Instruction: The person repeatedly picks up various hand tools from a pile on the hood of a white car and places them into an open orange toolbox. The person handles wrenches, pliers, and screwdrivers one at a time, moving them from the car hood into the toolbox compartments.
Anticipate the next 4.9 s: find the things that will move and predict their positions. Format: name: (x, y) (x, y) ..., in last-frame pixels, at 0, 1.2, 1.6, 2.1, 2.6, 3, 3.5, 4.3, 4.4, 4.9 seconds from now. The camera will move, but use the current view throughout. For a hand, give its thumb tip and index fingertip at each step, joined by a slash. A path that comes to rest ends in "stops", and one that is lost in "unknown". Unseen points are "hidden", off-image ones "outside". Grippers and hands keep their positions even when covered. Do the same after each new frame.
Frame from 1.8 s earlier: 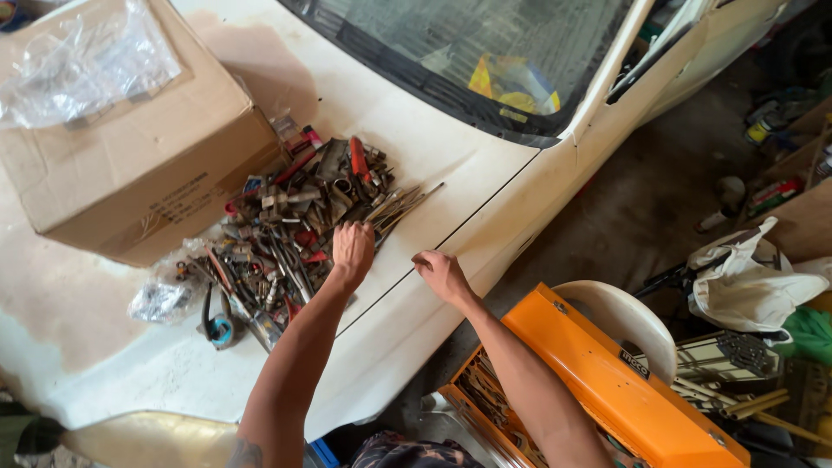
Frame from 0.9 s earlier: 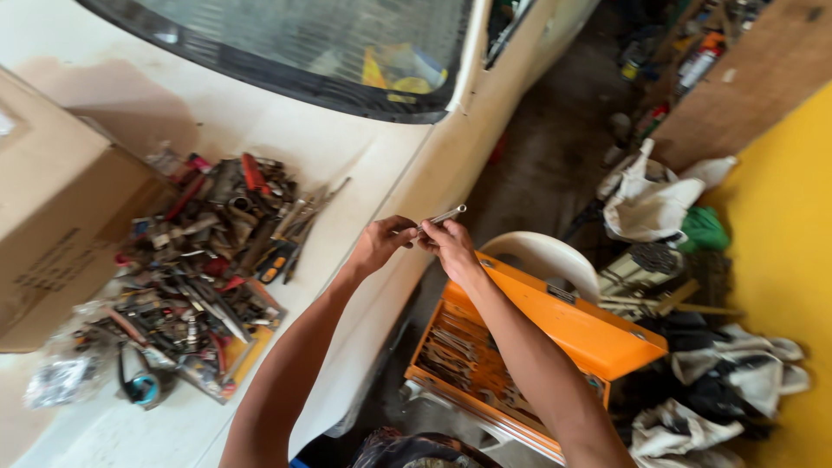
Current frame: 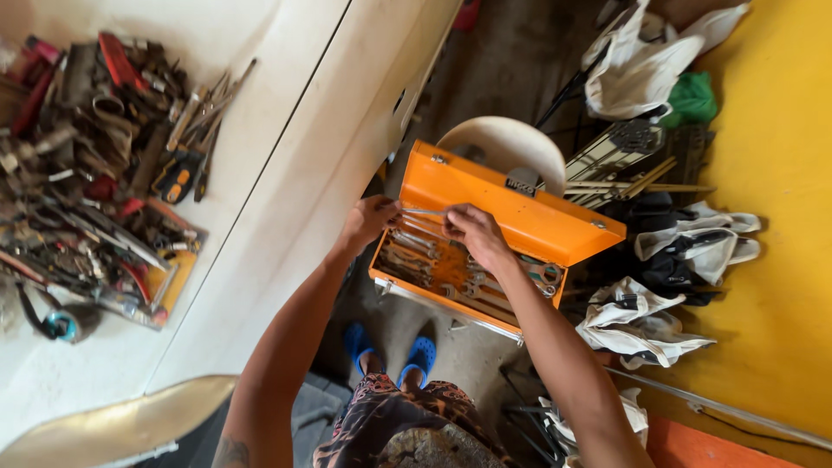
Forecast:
small silver wrench: (422, 212) (417, 252) hidden hidden hidden hidden hidden hidden hidden hidden
long screwdriver with black and orange handle: (205, 137) (205, 137) (205, 137) (205, 137) (205, 137) (205, 137) (228, 121) (441, 233) (447, 245) (449, 252)
left hand: (398, 202)/(399, 207) (375, 282)/(378, 259) (364, 270)/(366, 267) (279, 229)/(280, 223) (177, 212)/(175, 207) (185, 201)/(180, 195) (192, 173)/(169, 164) (408, 235)/(406, 213) (411, 242)/(411, 226) (428, 278)/(431, 261)
right hand: (453, 215)/(450, 214) (429, 265)/(426, 258) (411, 261)/(409, 257) (305, 230)/(300, 220) (245, 210)/(237, 200) (257, 201)/(253, 194) (261, 193)/(259, 186) (502, 239)/(498, 242) (498, 253)/(496, 255) (486, 221)/(482, 221)

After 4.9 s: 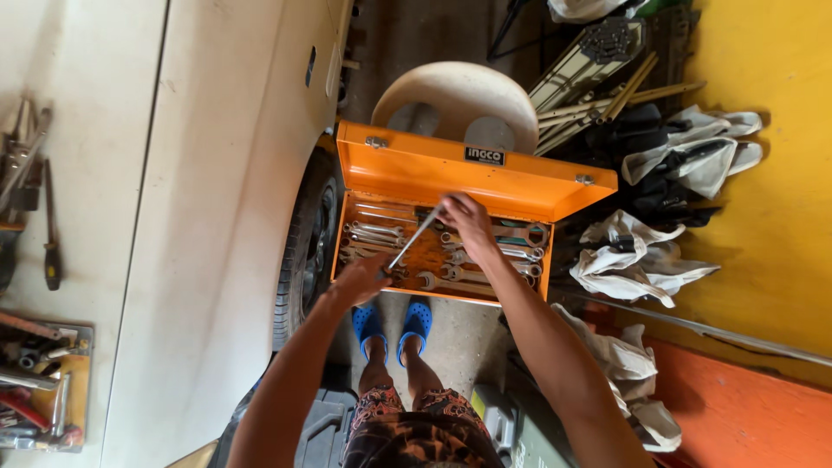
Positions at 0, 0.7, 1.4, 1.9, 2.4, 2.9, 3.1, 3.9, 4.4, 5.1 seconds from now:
long screwdriver with black and orange handle: (411, 242) (410, 240) (404, 221) (406, 210) (404, 211) (418, 221) (421, 225) stops
left hand: (391, 283)/(390, 260) (399, 239)/(401, 237) (372, 215)/(379, 215) (370, 203)/(378, 205) (367, 203)/(374, 203) (387, 211)/(395, 213) (389, 217)/(395, 218) (385, 224)/(394, 225) (382, 225)/(391, 226) (388, 222)/(396, 233)
right hand: (445, 203)/(441, 201) (446, 263)/(446, 248) (481, 229)/(478, 218) (486, 236)/(479, 220) (493, 237)/(483, 221) (485, 228)/(477, 213) (483, 225)/(479, 212) (481, 229)/(467, 212) (476, 227)/(469, 213) (456, 248)/(465, 234)

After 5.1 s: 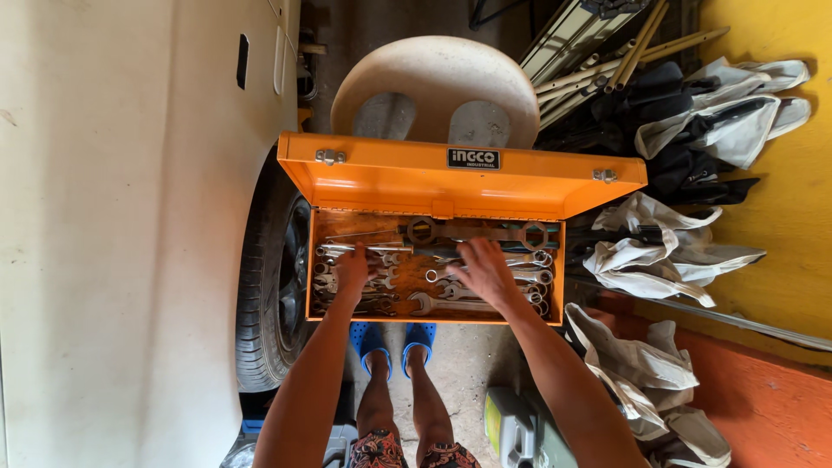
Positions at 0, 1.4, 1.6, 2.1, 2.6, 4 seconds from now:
left hand: (361, 244)/(373, 255) (426, 270)/(421, 265) (402, 270)/(396, 266) (69, 377)/(83, 359) outside outside
right hand: (449, 269)/(459, 250) (462, 271)/(459, 253) (450, 264)/(445, 246) (201, 327)/(182, 313) outside outside

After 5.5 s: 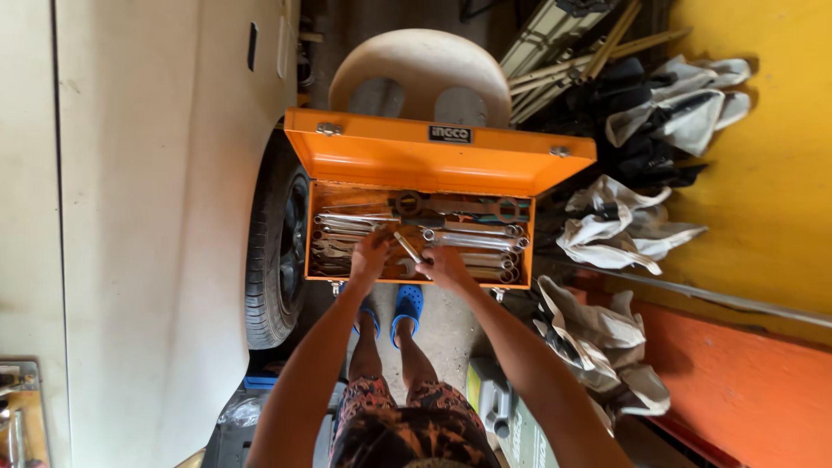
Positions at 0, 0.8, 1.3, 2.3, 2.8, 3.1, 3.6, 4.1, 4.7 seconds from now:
thin black-handled screwdriver: outside outside outside (45, 286) (78, 258) (90, 200) (311, 135) (407, 181) (387, 238)
left hand: (387, 241)/(390, 228) (373, 257)/(378, 244) (347, 248)/(346, 242) outside outside outside (237, 209)/(262, 197) (397, 229)/(396, 215) (329, 266)/(330, 262)
right hand: (417, 268)/(422, 265) (397, 254)/(410, 257) (373, 245)/(383, 241) outside outside outside (276, 220)/(248, 204) (411, 219)/(416, 208) (396, 253)/(397, 251)

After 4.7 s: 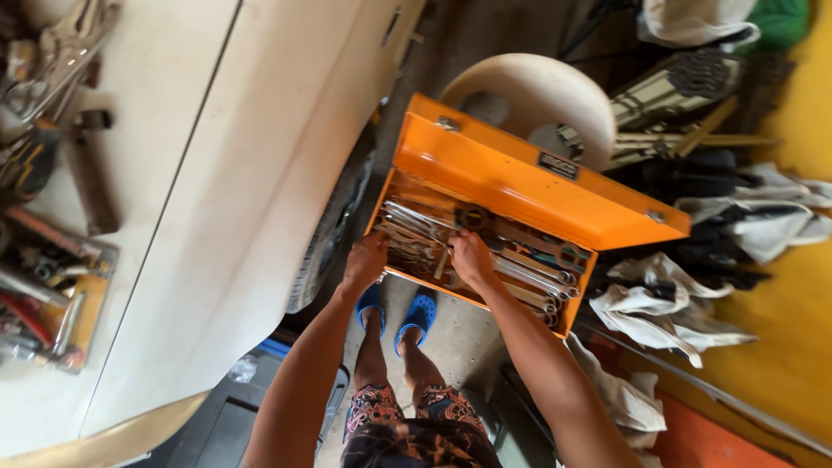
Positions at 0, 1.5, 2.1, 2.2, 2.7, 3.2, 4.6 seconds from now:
dark rusty tube socket: (88, 182) (65, 198) (144, 150) (186, 126) (496, 211) (522, 268) (470, 261)
left hand: (386, 241)/(388, 237) (31, 236)/outside (80, 178)/(41, 135) (121, 162)/(113, 115) (449, 207)/(453, 188) (539, 265)/(528, 252) (461, 275)/(463, 260)
right hand: (451, 249)/(452, 247) (125, 230)/(111, 223) (168, 241)/(157, 210) (204, 215)/(200, 169) (525, 264)/(539, 235) (531, 312)/(539, 292) (463, 275)/(473, 267)

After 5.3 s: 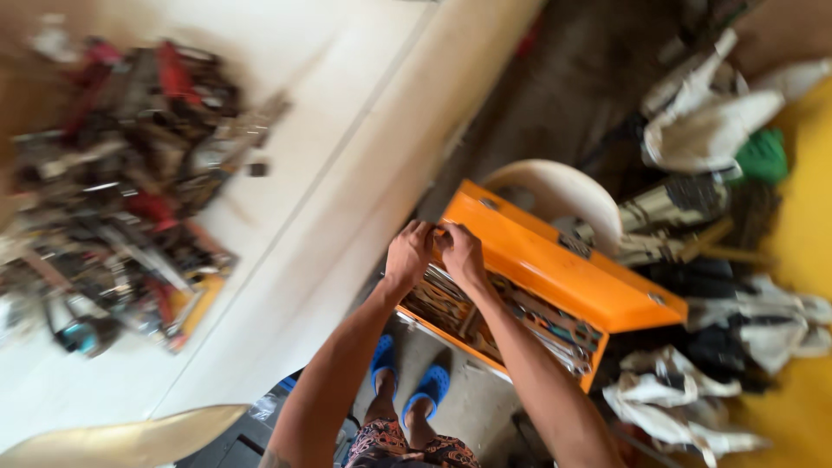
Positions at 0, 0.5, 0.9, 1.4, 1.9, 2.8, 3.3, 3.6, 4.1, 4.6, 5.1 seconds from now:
screwdriver with dark handle and orange collar: hidden hidden hidden (238, 193) (319, 176) (517, 245) (532, 261) (513, 273) (485, 280) (481, 276) (494, 277)
left hand: (431, 232)/(433, 227) (238, 214)/(232, 197) (216, 235)/(212, 217) (237, 219)/(224, 207) (303, 197)/(296, 180) (487, 251)/(491, 231) (502, 265)/(503, 249) (483, 272)/(485, 257) (496, 293)/(493, 289) (484, 273)/(483, 276) (493, 273)/(495, 277)
right hand: (439, 235)/(440, 225) (284, 211)/(280, 200) (269, 217)/(264, 208) (294, 209)/(293, 201) (354, 200)/(357, 185) (533, 236)/(515, 237) (555, 257)/(539, 258) (573, 277)/(566, 277) (505, 309)/(511, 295) (546, 297)/(547, 292) (537, 297)/(537, 288)

